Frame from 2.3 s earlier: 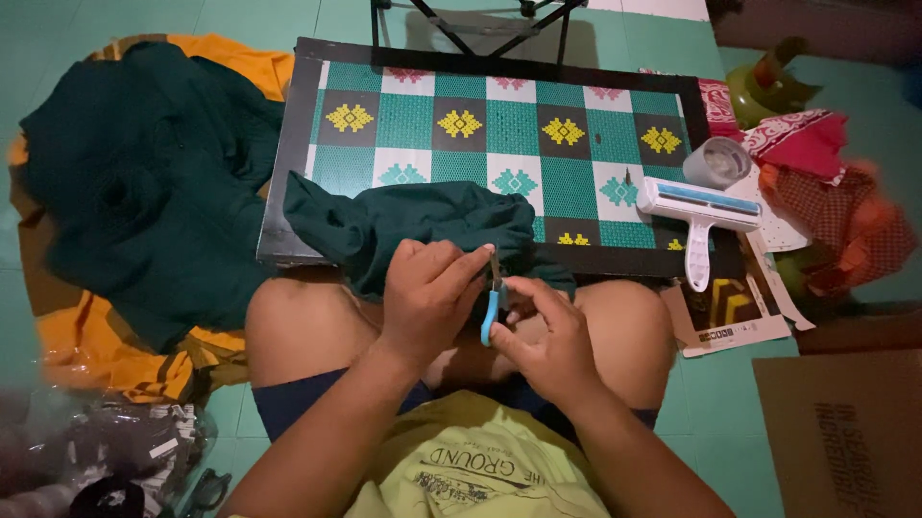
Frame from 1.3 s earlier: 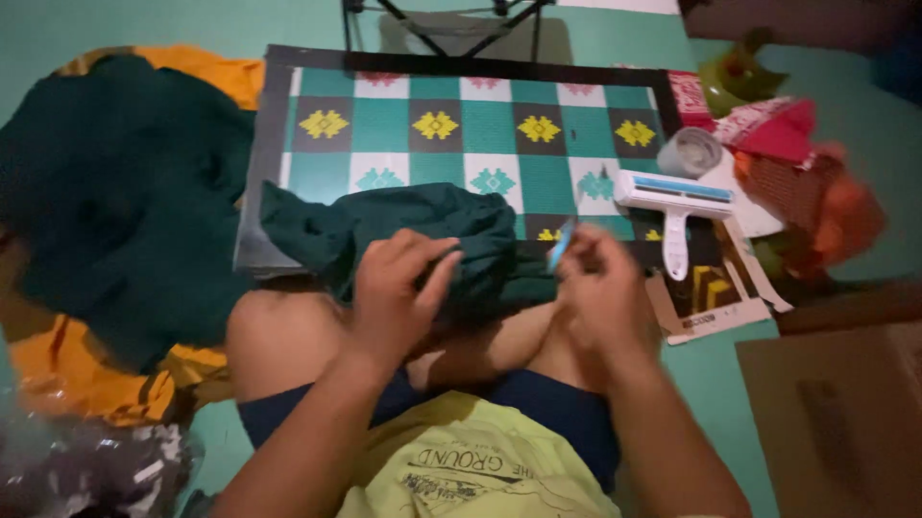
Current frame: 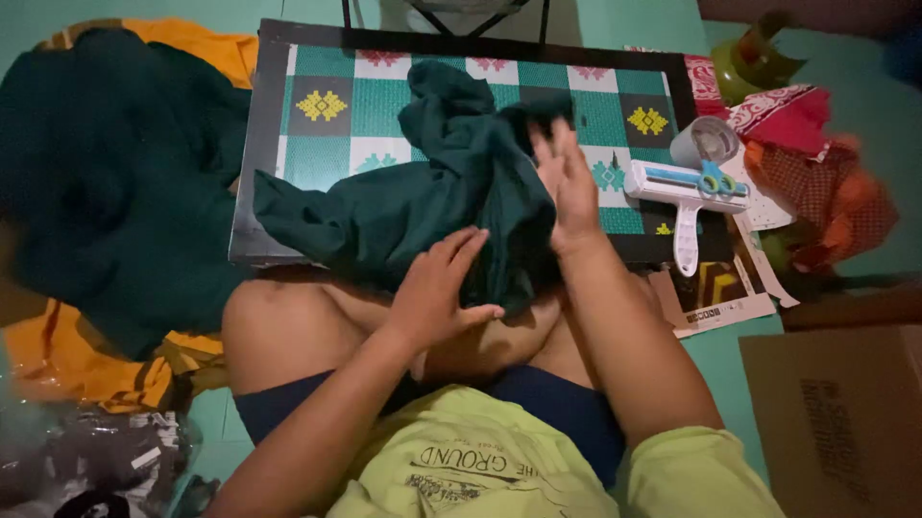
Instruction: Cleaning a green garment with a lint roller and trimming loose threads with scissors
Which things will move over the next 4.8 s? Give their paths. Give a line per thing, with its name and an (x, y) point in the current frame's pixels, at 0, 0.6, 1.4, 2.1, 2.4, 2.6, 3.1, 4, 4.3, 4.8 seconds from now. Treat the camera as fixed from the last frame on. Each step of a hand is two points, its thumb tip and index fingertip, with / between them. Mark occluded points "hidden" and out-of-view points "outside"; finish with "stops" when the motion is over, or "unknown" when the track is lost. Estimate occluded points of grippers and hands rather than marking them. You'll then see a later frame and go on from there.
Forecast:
dark green garment: (439, 194) (437, 173) (449, 213) (423, 215) (418, 214) (430, 198) (431, 207) (440, 218) (442, 217) (447, 227)
left hand: (496, 317)/(489, 233) (481, 257)/(468, 244) (365, 242)/(371, 233) (530, 270)/(530, 246) (518, 256)/(516, 261) (469, 225)/(476, 230) (511, 257)/(514, 242) (577, 319)/(574, 302) (531, 283)/(526, 273) (629, 343)/(613, 348)
right hand: (569, 135)/(557, 114) (488, 241)/(490, 233) (625, 161)/(626, 126) (563, 223)/(560, 169) (539, 236)/(532, 186) (551, 229)/(548, 179) (561, 225)/(554, 184) (568, 226)/(567, 192) (573, 225)/(568, 189) (563, 218)/(558, 181)

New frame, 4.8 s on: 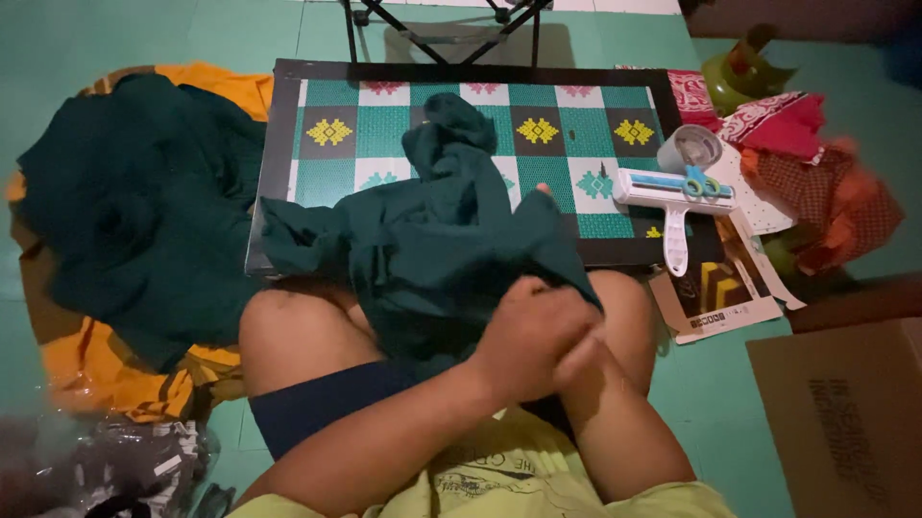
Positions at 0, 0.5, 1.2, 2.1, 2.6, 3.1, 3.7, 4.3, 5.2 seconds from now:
dark green garment: (439, 230) (436, 219) (432, 226) (433, 216) (432, 226) (442, 241) (429, 238) (419, 232) (407, 223)
left hand: (605, 326)/(591, 331) (468, 274)/(465, 243) (541, 340)/(526, 304) (479, 261)/(488, 237) (516, 294)/(520, 261) (439, 288)/(435, 298) (435, 281)/(440, 288) (454, 284)/(461, 290) (490, 311)/(487, 267)
right hand: (550, 221)/(544, 187) (552, 230)/(553, 191) (555, 216)/(564, 175) (553, 234)/(553, 199) (557, 247)/(557, 211) (602, 234)/(614, 199) (589, 251)/(590, 223) (503, 289)/(490, 253) (501, 284)/(492, 286)

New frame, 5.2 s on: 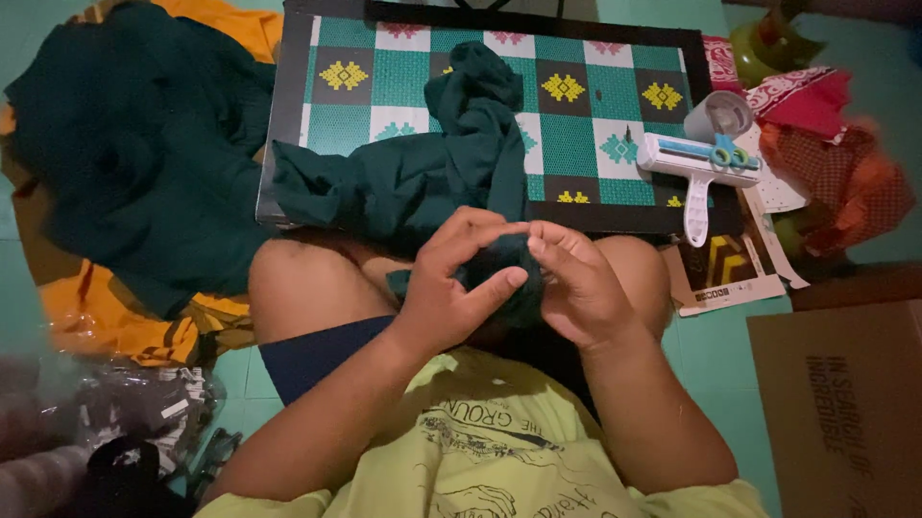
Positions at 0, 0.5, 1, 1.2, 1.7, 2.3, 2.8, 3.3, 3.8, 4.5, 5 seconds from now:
dark green garment: (439, 176) (439, 177) (440, 177) (440, 178) (439, 178) (440, 179) (441, 182) (453, 181) (455, 177) stops
small blue-handled scissors: (725, 150) (725, 150) (725, 150) (725, 150) (725, 150) (725, 150) (725, 150) (725, 148) (718, 146) (528, 42) (530, 130)
left hand: (524, 271)/(524, 225) (512, 248)/(513, 238) (512, 246)/(520, 236) (513, 247)/(521, 237) (526, 266)/(503, 227) (492, 239)/(496, 226) (489, 238)/(496, 227) (487, 237)/(496, 224) (483, 233)/(492, 218) (494, 227)/(498, 214) (480, 223)/(485, 209)
right hand: (531, 245)/(520, 247) (529, 238)/(519, 241) (521, 245)/(524, 237) (532, 233)/(529, 237) (519, 228)/(518, 228) (540, 213)/(538, 221) (596, 196)/(586, 200) (724, 149)/(735, 139) (722, 159)/(732, 138) (513, 68)/(518, 26) (512, 169)/(517, 100)

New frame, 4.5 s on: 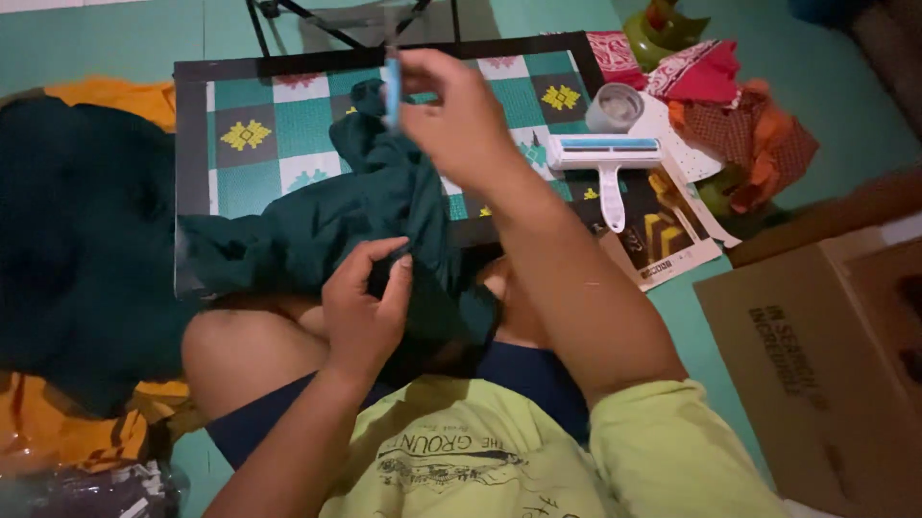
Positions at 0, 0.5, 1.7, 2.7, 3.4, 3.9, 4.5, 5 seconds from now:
small blue-handled scissors: (392, 79) (377, 170) (415, 294) (434, 308) (426, 303) (431, 302) (508, 223) (607, 130)
right hand: (387, 105)/(383, 65) (391, 203)/(382, 137) (437, 319)/(428, 271) (443, 343)/(434, 284) (443, 332)/(427, 279) (442, 332)/(433, 283) (520, 240)/(523, 194) (617, 141)/(628, 133)

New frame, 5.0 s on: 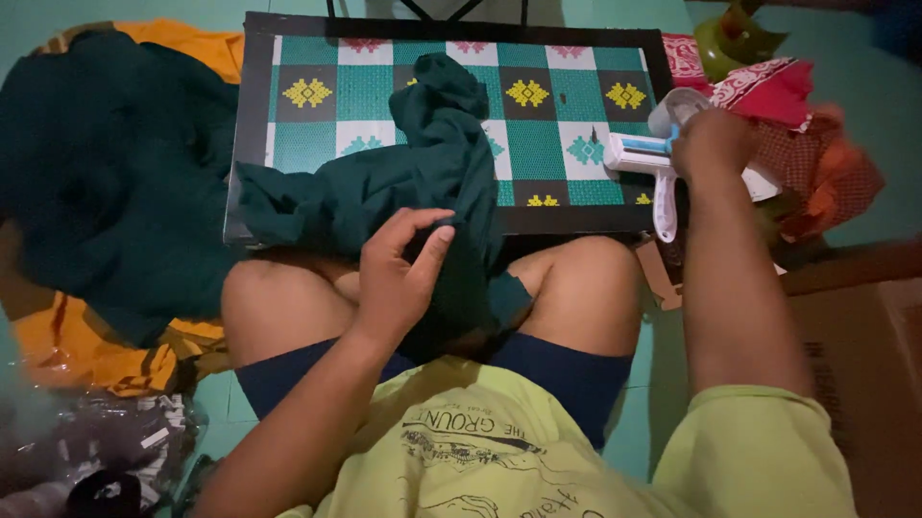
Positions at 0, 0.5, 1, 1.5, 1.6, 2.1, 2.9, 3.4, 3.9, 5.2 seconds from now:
dark green garment: (413, 178) (422, 182) (440, 215) (431, 210) (422, 195) (433, 212) (425, 205) (423, 204) (425, 203) (408, 191)
left hand: (446, 229)/(453, 215) (466, 249)/(470, 217) (398, 275)/(400, 273) (409, 243)/(413, 248) (430, 237)/(436, 248) (378, 258)/(387, 255) (432, 253)/(452, 244) (393, 245)/(410, 233) (377, 236)/(385, 250) (456, 276)/(460, 234)
right hand: (680, 147)/(693, 140) (482, 237)/(480, 244) (636, 159)/(627, 170) (580, 163)/(590, 145) (476, 234)/(475, 182) (633, 153)/(622, 175) (574, 195)/(570, 219) (565, 202)/(564, 226) (585, 174)/(583, 190) (488, 304)/(488, 198)

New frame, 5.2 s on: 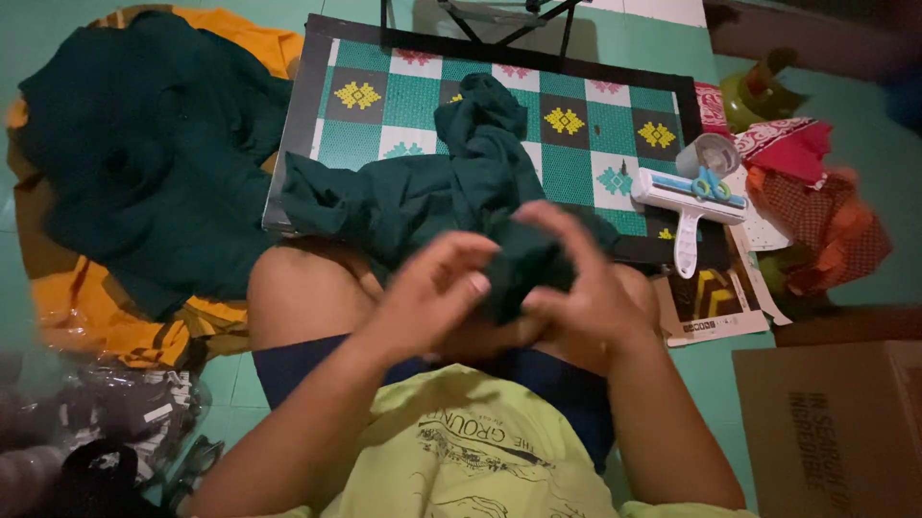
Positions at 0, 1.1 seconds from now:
dark green garment: (454, 199) (469, 177)
left hand: (489, 284)/(498, 245) (271, 38)/(241, 50)
right hand: (520, 314)/(527, 214) (655, 124)/(648, 121)

